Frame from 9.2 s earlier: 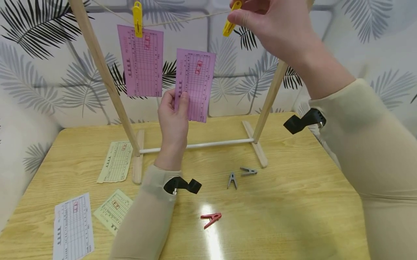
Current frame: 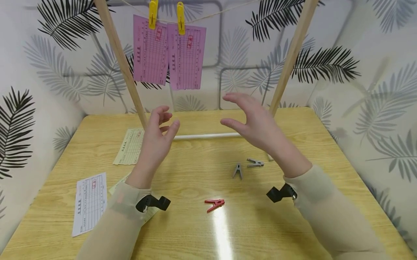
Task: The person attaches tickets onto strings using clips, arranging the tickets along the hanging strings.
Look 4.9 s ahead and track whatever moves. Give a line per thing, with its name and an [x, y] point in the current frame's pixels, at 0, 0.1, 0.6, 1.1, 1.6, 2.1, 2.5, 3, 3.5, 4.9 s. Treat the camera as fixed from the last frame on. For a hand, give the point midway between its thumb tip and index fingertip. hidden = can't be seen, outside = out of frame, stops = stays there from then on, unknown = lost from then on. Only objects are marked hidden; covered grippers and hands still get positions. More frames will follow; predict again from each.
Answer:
left hand: [179, 117] [181, 118] [186, 127] [171, 134] [150, 136] [135, 132] [134, 130] [135, 138] [137, 140] [129, 139]
right hand: [223, 112] [223, 114] [223, 131] [220, 142] [216, 145] [216, 145] [217, 145] [218, 145] [220, 144] [236, 143]

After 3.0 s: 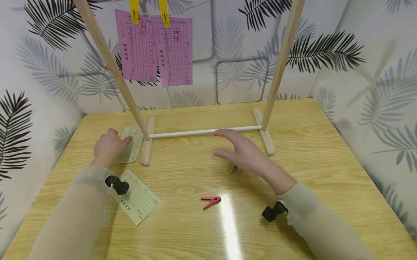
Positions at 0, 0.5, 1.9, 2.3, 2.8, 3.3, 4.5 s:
pale yellow ticket: [130, 145] [131, 145] [120, 148] [113, 146] [111, 146] [129, 143] [173, 124]
left hand: [132, 136] [134, 139] [126, 138] [118, 138] [113, 135] [133, 132] [176, 116]
right hand: [214, 142] [215, 141] [232, 139] unknown

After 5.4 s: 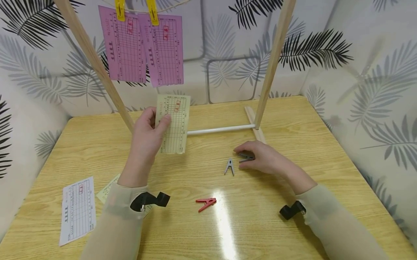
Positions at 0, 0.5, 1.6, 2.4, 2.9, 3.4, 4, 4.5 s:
pale yellow ticket: [173, 124] [174, 124] [173, 122] [174, 122] [175, 122] [187, 108] [200, 96] [204, 82]
gray clip: [247, 157] [247, 156] [245, 150] [244, 124] [240, 98] [235, 49] outside outside
left hand: [173, 115] [174, 115] [172, 114] [174, 114] [175, 112] [185, 100] [197, 88] [200, 76]
right hand: [236, 156] [236, 157] [236, 149] [236, 120] [236, 95] [236, 50] outside outside

